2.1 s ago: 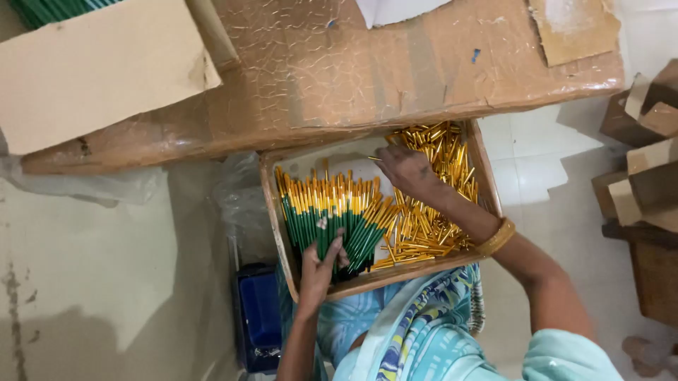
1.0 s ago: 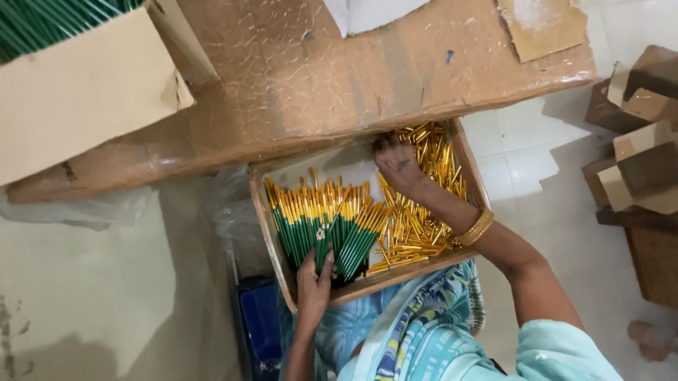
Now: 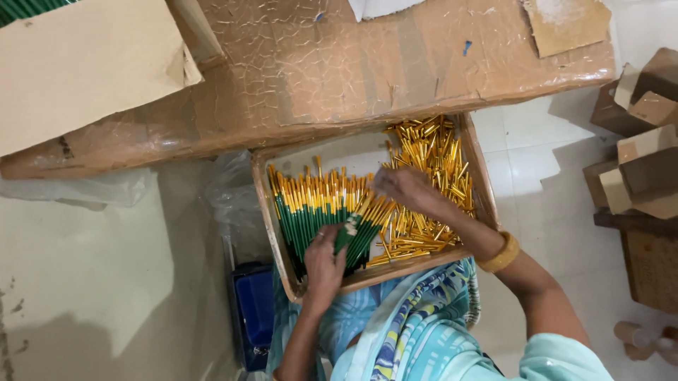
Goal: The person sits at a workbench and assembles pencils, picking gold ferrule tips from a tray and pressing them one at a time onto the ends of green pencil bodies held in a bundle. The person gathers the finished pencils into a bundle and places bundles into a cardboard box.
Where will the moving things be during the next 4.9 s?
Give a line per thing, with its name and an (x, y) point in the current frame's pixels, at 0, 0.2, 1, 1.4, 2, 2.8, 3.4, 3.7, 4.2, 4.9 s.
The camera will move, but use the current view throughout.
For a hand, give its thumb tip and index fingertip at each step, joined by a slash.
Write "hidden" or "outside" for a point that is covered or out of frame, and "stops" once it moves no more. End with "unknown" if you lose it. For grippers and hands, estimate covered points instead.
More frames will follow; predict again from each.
small bunch of green pencil bodies: (343, 238) (326, 239) (341, 234) (351, 231) (326, 230) (343, 231) (323, 234) (338, 231) (333, 234) (325, 237)
gold ferrule tip: hidden hidden hidden hidden (397, 145) (377, 195) hidden hidden hidden hidden
gold ferrule tip: hidden hidden hidden hidden hidden hidden (384, 146) (378, 185) (375, 199) hidden
left hand: (347, 242)/(346, 226) (340, 243)/(339, 236) (354, 227)/(359, 218) (356, 232)/(353, 213) (340, 231)/(344, 222) (360, 231)/(361, 222) (336, 238)/(339, 225) (348, 233)/(354, 221) (354, 236)/(358, 228) (333, 243)/(337, 234)
right hand: (377, 186)/(381, 193) (406, 144)/(408, 154) (383, 173)/(381, 180) (373, 184)/(379, 191) (388, 141)/(392, 135) (374, 196)/(376, 203) (381, 149)/(393, 154) (378, 181)/(375, 186) (373, 199)/(373, 201) (399, 148)/(398, 141)

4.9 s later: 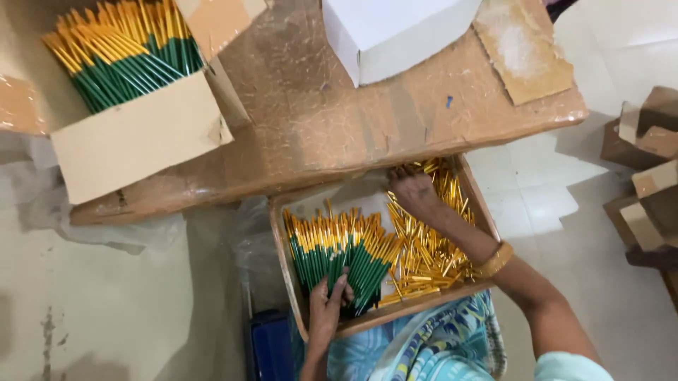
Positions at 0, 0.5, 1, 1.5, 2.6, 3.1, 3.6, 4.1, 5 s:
small bunch of green pencil bodies: (335, 272) (348, 270) (364, 278) (329, 277) (351, 266) (333, 269) stops
gold ferrule tip: hidden (391, 227) (390, 243) hidden hidden hidden hidden hidden hidden
gold ferrule tip: hidden hidden hidden (381, 189) (389, 226) hidden hidden hidden hidden
gold ferrule tip: hidden hidden hidden hidden hidden hidden (381, 202) (382, 201) (380, 157)
left hand: (342, 277)/(345, 269) (366, 274)/(371, 262) (373, 278)/(372, 265) (338, 287)/(343, 278) (373, 266)/(372, 256) (342, 272)/(345, 261) (345, 274)/(350, 266) stops
right hand: (396, 185)/(394, 179) (392, 225)/(390, 230) (388, 240)/(390, 244) (395, 202)/(393, 199) (386, 224)/(386, 229) (401, 218)/(404, 207) (399, 212)/(392, 201) (397, 210)/(394, 206) (399, 158)/(388, 161)

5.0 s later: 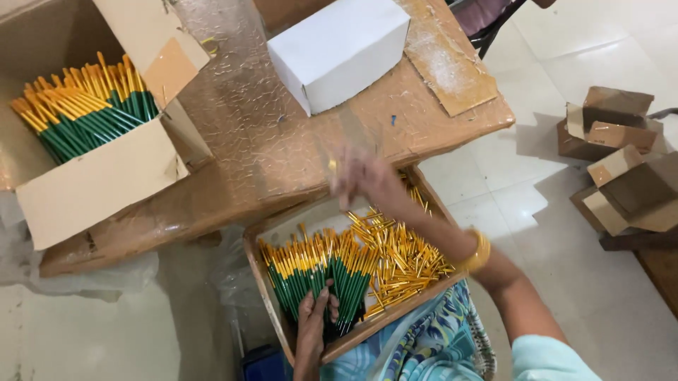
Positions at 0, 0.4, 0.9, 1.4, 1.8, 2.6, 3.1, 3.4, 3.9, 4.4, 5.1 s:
small bunch of green pencil bodies: (318, 286) (315, 278) (321, 267) (335, 271) (312, 293) (313, 260) (325, 272) (303, 288) (316, 266) (326, 273) (321, 284)
gold ferrule tip: (333, 169) (338, 193) (360, 220) (360, 228) hidden hidden hidden hidden hidden hidden hidden
gold ferrule tip: hidden hidden hidden hidden hidden (347, 217) (348, 238) hidden hidden hidden hidden
gold ferrule tip: hidden hidden hidden hidden hidden hidden hidden hidden (344, 215) (344, 232) hidden
left hand: (324, 290)/(331, 282) (326, 282)/(324, 268) (338, 269)/(345, 258) (348, 267)/(345, 256) (321, 295)/(320, 285) (326, 266)/(333, 253) (333, 275)/(334, 264) (311, 292)/(311, 283) (324, 271)/(330, 258) (336, 272)/(336, 262) (321, 291)/(315, 278)
right hand: (348, 169)/(342, 173) (343, 195)/(343, 193) (362, 214)/(358, 219) (356, 227)/(358, 234) (341, 210)/(349, 215) (347, 211)/(345, 217) (346, 236)/(349, 244) (335, 218)/(347, 220) (341, 217)/(340, 220) (341, 235)/(344, 236) (352, 215)/(352, 209)

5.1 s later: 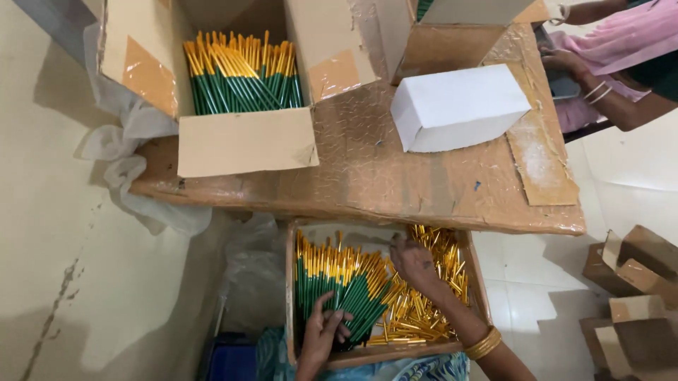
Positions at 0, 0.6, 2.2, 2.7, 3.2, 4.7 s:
small bunch of green pencil bodies: (339, 303) (369, 293) hidden hidden hidden hidden
white cardboard box: (458, 106) (458, 106) (458, 106) (458, 106) (427, 129) (440, 151)
left hand: (339, 309)/(335, 294) (359, 298)/(368, 290) unknown
right hand: (393, 251)/(395, 246) (392, 260)/(388, 261) (368, 354)/(359, 341) (456, 205)/(443, 178) (416, 77)/(429, 59) (360, 304)/(364, 300)

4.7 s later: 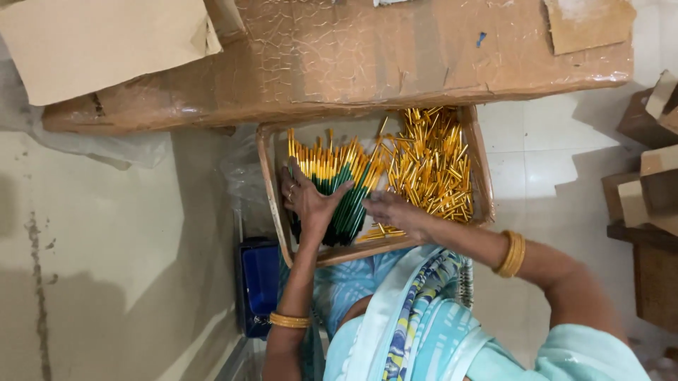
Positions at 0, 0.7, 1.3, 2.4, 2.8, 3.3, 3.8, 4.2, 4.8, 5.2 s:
bundle of green pencils with gold tips: (333, 190) (342, 192) (353, 204) (359, 209) (362, 206) (355, 204) (349, 223) (338, 180) (341, 165) (344, 165)
left hand: (351, 183)/(289, 159) (350, 198)/(331, 175) (350, 211)/(341, 191) (357, 210)/(348, 193) (360, 211)/(351, 195) (352, 216)/(347, 193) (372, 254)/(361, 227) (351, 196)/(340, 177) (347, 179)/(327, 148) (342, 180)/(330, 148)
right hand: (365, 202)/(371, 195) (341, 196)/(336, 190) (348, 205)/(345, 190) (355, 205)/(349, 194) (357, 204)/(353, 194) (352, 218)/(351, 194) (346, 222)/(341, 192) (351, 195)/(344, 176) (347, 176)/(341, 143) (353, 177)/(347, 155)

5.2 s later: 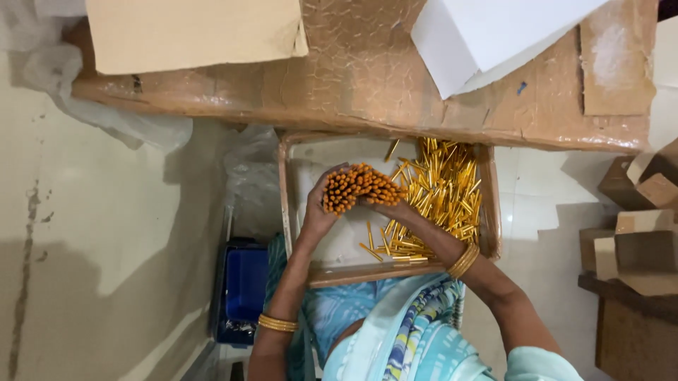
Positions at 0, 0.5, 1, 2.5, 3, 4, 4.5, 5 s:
bundle of green pencils with gold tips: (357, 187) (349, 188) (429, 250) (427, 248) (378, 231) (359, 183) (345, 191) (353, 196)
left hand: (353, 201)/(346, 168) (355, 210)/(346, 191) (435, 266)/(442, 255) (437, 273)/(435, 252) (391, 244)/(387, 230) (358, 200)/(347, 172) (354, 203)/(345, 188) (361, 211)/(356, 197)
right hand: (356, 199)/(353, 176) (353, 204)/(358, 189) (431, 254)/(432, 249) (429, 256)/(430, 253) (382, 236)/(380, 226) (358, 198)/(366, 186) (352, 200)/(360, 180) (360, 205)/(382, 165)

